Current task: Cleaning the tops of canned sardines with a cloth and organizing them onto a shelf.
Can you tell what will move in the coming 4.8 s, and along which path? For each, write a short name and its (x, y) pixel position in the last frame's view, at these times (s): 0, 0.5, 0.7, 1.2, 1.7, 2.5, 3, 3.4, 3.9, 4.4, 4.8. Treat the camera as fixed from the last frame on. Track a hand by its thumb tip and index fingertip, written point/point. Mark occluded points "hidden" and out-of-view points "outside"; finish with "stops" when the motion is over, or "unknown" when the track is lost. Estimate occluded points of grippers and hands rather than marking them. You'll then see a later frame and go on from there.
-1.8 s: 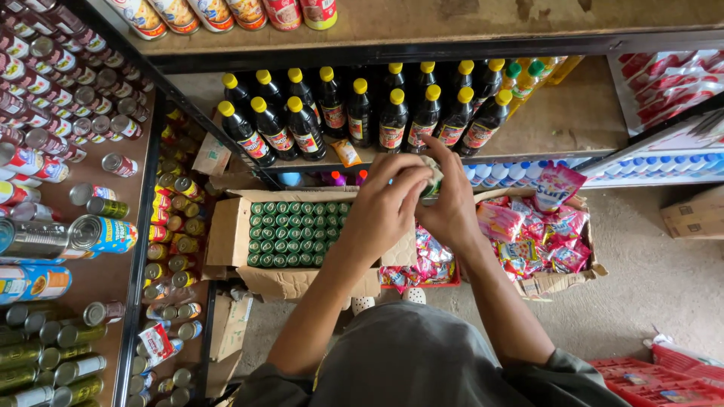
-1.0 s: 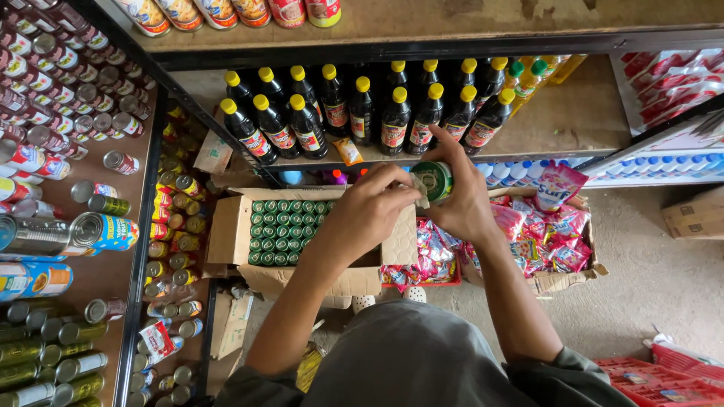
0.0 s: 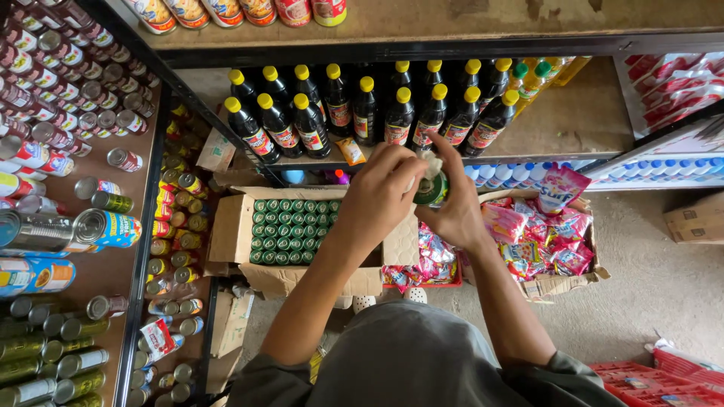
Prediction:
small off-white cloth: (430, 165) (418, 192) (423, 193) (429, 189) (413, 180) (427, 196) (428, 203) (420, 200) (432, 203) (436, 181) (441, 173)
green Mega sardine can: (431, 187) (434, 187) (439, 183) (445, 184) (438, 183) (443, 182) (443, 180) (447, 182) (444, 187) (461, 167) (438, 164)
left hand: (421, 169)/(425, 168) (424, 185)/(436, 180) (429, 188)/(438, 178) (427, 188)/(448, 168) (416, 177)/(423, 172) (430, 196)/(441, 178) (433, 201)/(447, 187) (425, 203)/(436, 185) (429, 201)/(447, 187) (425, 186)/(440, 180) (443, 192)/(459, 185)
right hand: (418, 206)/(431, 133) (410, 198)/(433, 131) (412, 195)/(441, 126) (421, 195)/(452, 124) (425, 198)/(455, 123) (422, 200)/(439, 127) (428, 199)/(433, 155) (426, 196)/(438, 159) (424, 203)/(435, 167) (474, 160)/(442, 149) (460, 164)/(429, 170)

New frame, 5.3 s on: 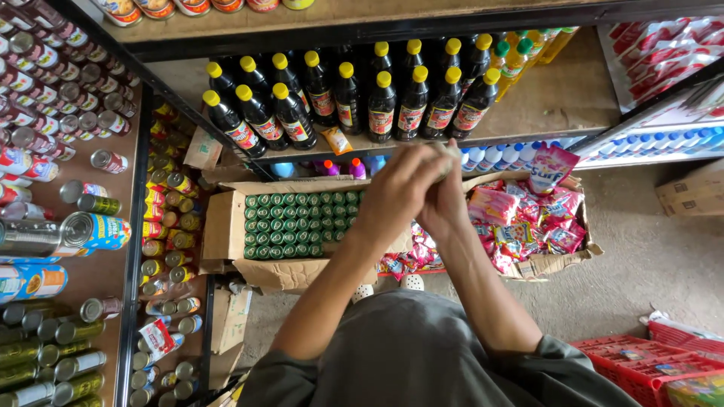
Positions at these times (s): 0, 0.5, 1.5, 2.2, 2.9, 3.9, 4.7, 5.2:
small off-white cloth: (441, 158) (424, 150) (436, 153) (416, 177) (320, 209) (303, 240) (272, 205) (333, 100)
green Mega sardine can: (439, 156) (433, 156) (428, 166) (424, 154) (336, 186) (327, 229) hidden hidden
left hand: (437, 168)/(450, 159) (421, 158)/(434, 162) (419, 157)/(429, 151) (415, 172)/(428, 165) (317, 198)/(318, 194) (301, 238)/(301, 239) (274, 205)/(270, 205) (340, 107)/(332, 90)
right hand: (458, 143)/(428, 149) (452, 135)/(417, 147) (446, 139)/(413, 152) (443, 136)/(410, 146) (343, 162)/(321, 181) (324, 238)/(325, 221) (277, 206)/(268, 196) (355, 109)/(346, 74)

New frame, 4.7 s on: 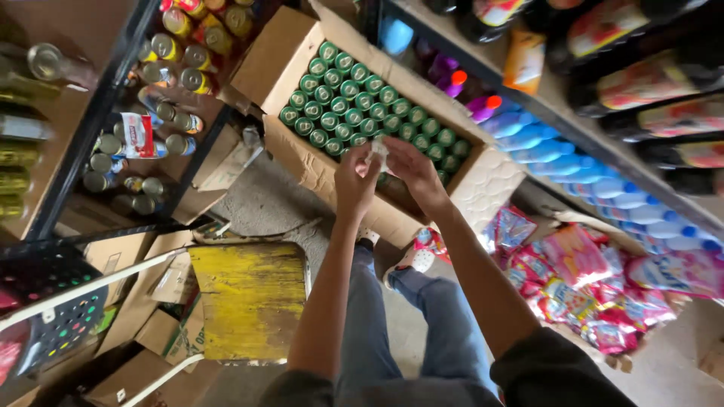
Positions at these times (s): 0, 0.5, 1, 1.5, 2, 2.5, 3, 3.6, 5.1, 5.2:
small off-white cloth: (378, 154) outside hidden hidden hidden hidden hidden hidden hidden hidden

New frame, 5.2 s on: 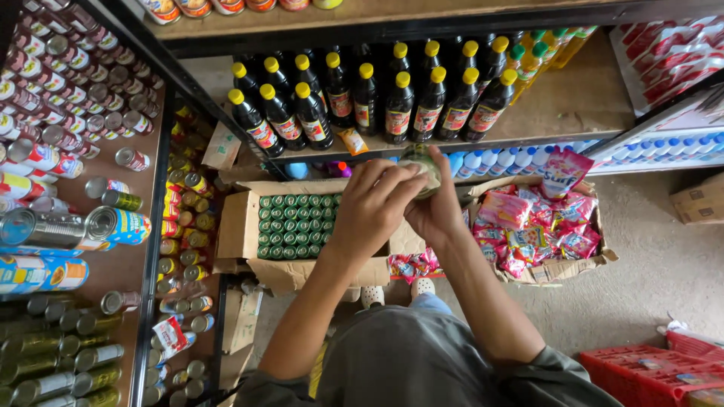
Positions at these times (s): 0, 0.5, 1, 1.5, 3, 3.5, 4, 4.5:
small off-white cloth: (421, 175) (401, 183) (387, 178) (369, 200) (390, 204) (379, 198) (346, 170) (358, 184)
green Mega sardine can: (420, 170) (404, 176) (393, 188) (406, 177) (403, 177) (398, 183) (373, 204) (388, 196)
left hand: (411, 180)/(424, 179) (399, 198)/(410, 205) (381, 182)/(392, 184) (366, 208)/(373, 204) (389, 209)/(397, 206) (376, 204)/(381, 195) (348, 175)/(351, 170) (374, 191)/(378, 180)
right hand: (433, 152)/(406, 167) (418, 162)/(389, 176) (415, 161)/(386, 175) (420, 169)/(397, 173) (431, 184)/(395, 173) (429, 166)/(386, 158) (399, 183)/(357, 184) (413, 179)/(388, 149)

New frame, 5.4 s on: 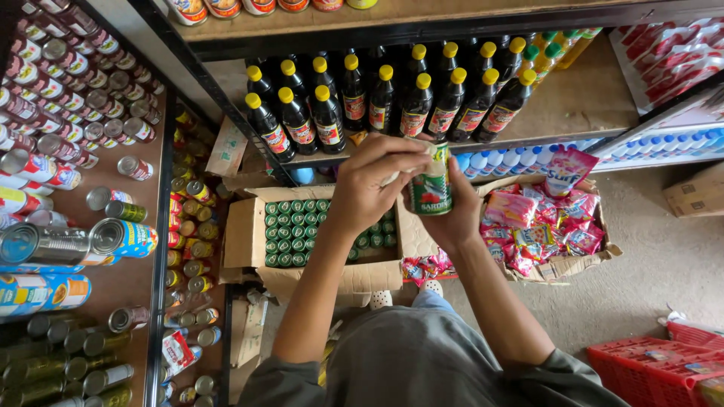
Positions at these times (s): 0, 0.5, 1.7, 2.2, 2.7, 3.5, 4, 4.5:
small off-white cloth: (413, 165) (416, 185) (418, 183) (427, 183) (438, 179) (438, 190) (423, 153) (424, 189)
green Mega sardine can: (430, 180) (431, 166) (431, 173) (432, 159) (437, 159) (436, 162) (429, 181) (435, 171)
left hand: (426, 165)/(434, 158) (425, 185)/(435, 183) (422, 179)/(437, 178) (428, 187)/(443, 188) (432, 177)/(447, 175) (436, 185)/(450, 183) (419, 161)/(434, 160) (432, 186)/(448, 186)
right hand: (457, 162)/(420, 160) (460, 152)/(426, 138) (456, 160)/(437, 142) (459, 152)/(444, 132) (464, 152)/(432, 137) (462, 160)/(437, 148) (458, 161)/(431, 155) (460, 164)/(432, 153)

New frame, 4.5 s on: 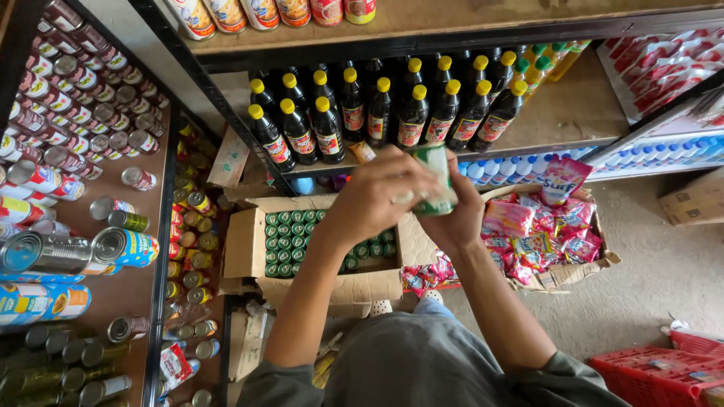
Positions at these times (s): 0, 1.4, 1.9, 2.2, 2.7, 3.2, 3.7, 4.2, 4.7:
small off-white cloth: (421, 194) (422, 163) (437, 200) (423, 159) (441, 199) (432, 171) (431, 178) (444, 207) (429, 164)
green Mega sardine can: (432, 177) (433, 186) (439, 178) (434, 187) (439, 163) (432, 179) (432, 182) (441, 168) (430, 188)
left hand: (429, 192)/(444, 191) (428, 168)/(441, 162) (438, 194)/(453, 193) (429, 166)/(443, 158) (441, 199)/(457, 198) (433, 170)/(446, 171) (433, 179)/(446, 177) (444, 201)/(458, 200) (435, 167)/(450, 158)
right hand: (456, 170)/(430, 160) (456, 166)/(435, 133) (464, 168)/(446, 145) (463, 169)/(428, 161) (466, 155)/(437, 145) (465, 158)/(433, 153) (458, 166)/(446, 149) (469, 159)/(442, 144) (458, 172)/(428, 163)

